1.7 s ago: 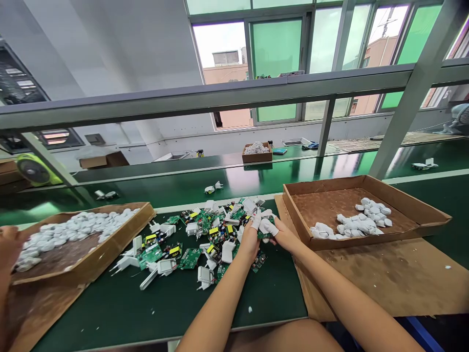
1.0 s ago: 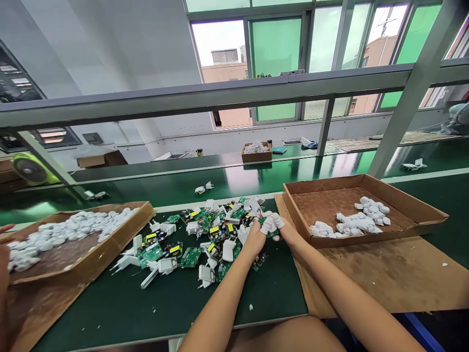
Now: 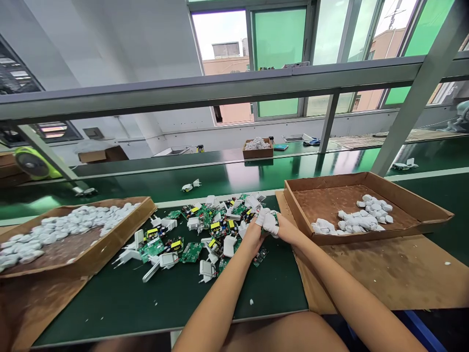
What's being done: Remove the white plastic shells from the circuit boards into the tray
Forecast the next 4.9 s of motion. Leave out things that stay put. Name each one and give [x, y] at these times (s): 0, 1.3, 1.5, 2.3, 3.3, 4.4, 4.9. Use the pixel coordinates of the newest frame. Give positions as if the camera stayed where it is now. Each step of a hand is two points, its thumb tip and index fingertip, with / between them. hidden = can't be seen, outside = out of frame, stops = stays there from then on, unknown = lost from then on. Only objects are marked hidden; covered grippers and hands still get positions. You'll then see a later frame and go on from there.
green circuit board with yellow transformer and white plug: [268, 224] [270, 227] [270, 226] [268, 228] [266, 221] [266, 222] [261, 216]
left hand: [268, 210]/[268, 207] [281, 227]/[277, 208] [272, 213]/[274, 205] [266, 210]/[269, 208] [267, 213]/[268, 214] [268, 214]/[267, 213] [273, 220]/[266, 209]
right hand: [260, 228]/[262, 219] [276, 213]/[262, 216] [273, 213]/[262, 215] [269, 216]/[266, 225] [302, 210]/[301, 205] [332, 195]/[329, 197] [267, 212]/[266, 205]

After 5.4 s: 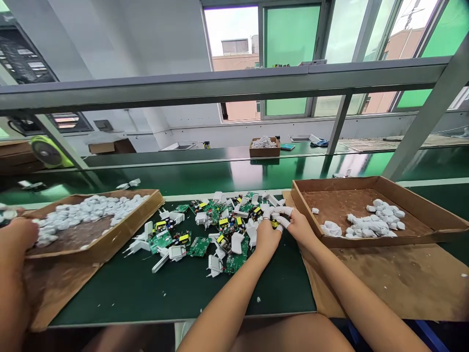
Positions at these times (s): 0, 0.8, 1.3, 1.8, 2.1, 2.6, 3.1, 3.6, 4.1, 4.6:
green circuit board with yellow transformer and white plug: [276, 222] [281, 220] [286, 219] [288, 219] [293, 218] [280, 223] [270, 207] [240, 182] stops
green circuit board with yellow transformer and white plug: [267, 255] [267, 255] [267, 255] [267, 255] [267, 255] [267, 255] [267, 255] [272, 250] [276, 244] [281, 239]
small white lump: hidden hidden hidden hidden hidden hidden hidden hidden [305, 196] [287, 211]
left hand: [278, 225]/[277, 212] [273, 209]/[274, 207] [276, 213]/[280, 209] [277, 210]/[281, 208] [281, 212]/[283, 207] [279, 209]/[280, 204] [269, 209]/[275, 209] [286, 239]/[282, 229] [272, 258]/[277, 245] [282, 243]/[293, 223]
right hand: [278, 217]/[273, 212] [275, 227]/[277, 202] [278, 227]/[278, 213] [279, 224]/[280, 203] [283, 222]/[283, 201] [280, 223]/[279, 209] [277, 206]/[280, 197] [314, 208]/[309, 207] [301, 197]/[296, 194] [283, 211]/[281, 201]

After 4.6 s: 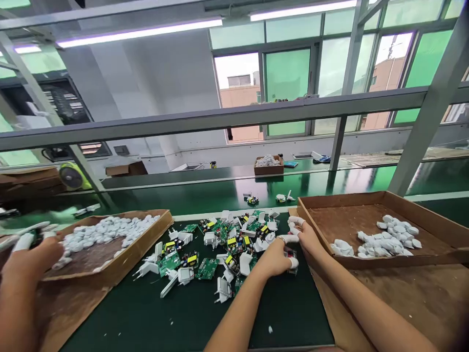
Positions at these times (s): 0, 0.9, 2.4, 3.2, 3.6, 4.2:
green circuit board with yellow transformer and white plug: [290, 260] [282, 233] [279, 233] [285, 233] stops
left hand: [292, 265]/[302, 242] [283, 242]/[280, 225] [284, 229]/[282, 227] [280, 225]/[284, 230] [295, 234]/[290, 229] [292, 233]/[292, 231]
right hand: [290, 230]/[287, 220] [291, 228]/[289, 223] [284, 232]/[278, 225] [282, 235]/[279, 230] [288, 228]/[279, 230] [287, 229]/[279, 234]

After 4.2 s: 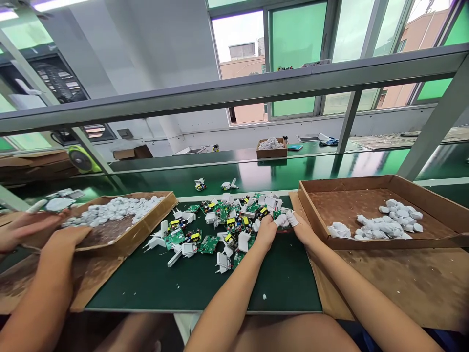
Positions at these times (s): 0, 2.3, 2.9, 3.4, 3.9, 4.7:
left hand: [290, 214]/[291, 212] [287, 215]/[289, 212] [287, 213]/[285, 209] [280, 208]/[286, 210] [289, 217]/[287, 212] [279, 208]/[285, 214]
right hand: [286, 211]/[278, 215] [289, 208]/[285, 219] [281, 219]/[279, 223] [274, 221]/[281, 222] [282, 216]/[282, 220] [278, 222]/[279, 219]

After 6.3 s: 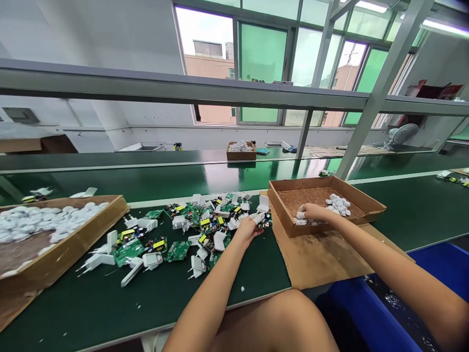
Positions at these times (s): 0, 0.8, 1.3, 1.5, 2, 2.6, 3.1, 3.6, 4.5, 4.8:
small white lump: [301, 215] [283, 211] [267, 208] [267, 206] [266, 205] [264, 207] [262, 207] [262, 206] hidden hidden
right hand: [303, 215]/[300, 215] [251, 225]/[244, 215] [265, 204]/[258, 204] [269, 201]/[263, 204] [270, 203]/[263, 197] [267, 203]/[260, 198] [269, 203]/[260, 204] [267, 207]/[256, 203] [266, 205]/[261, 200] [265, 208]/[260, 205]

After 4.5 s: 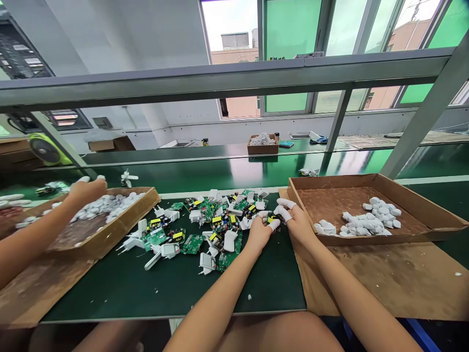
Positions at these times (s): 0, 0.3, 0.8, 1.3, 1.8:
left hand: [282, 222]/[275, 213] [279, 222]/[275, 209] [279, 222]/[276, 210] [270, 212]/[268, 206] [277, 215]/[273, 206]
right hand: [281, 208]/[276, 201] [280, 211]/[274, 207] [282, 218]/[271, 212] [277, 219]/[269, 202] [277, 212]/[275, 205]

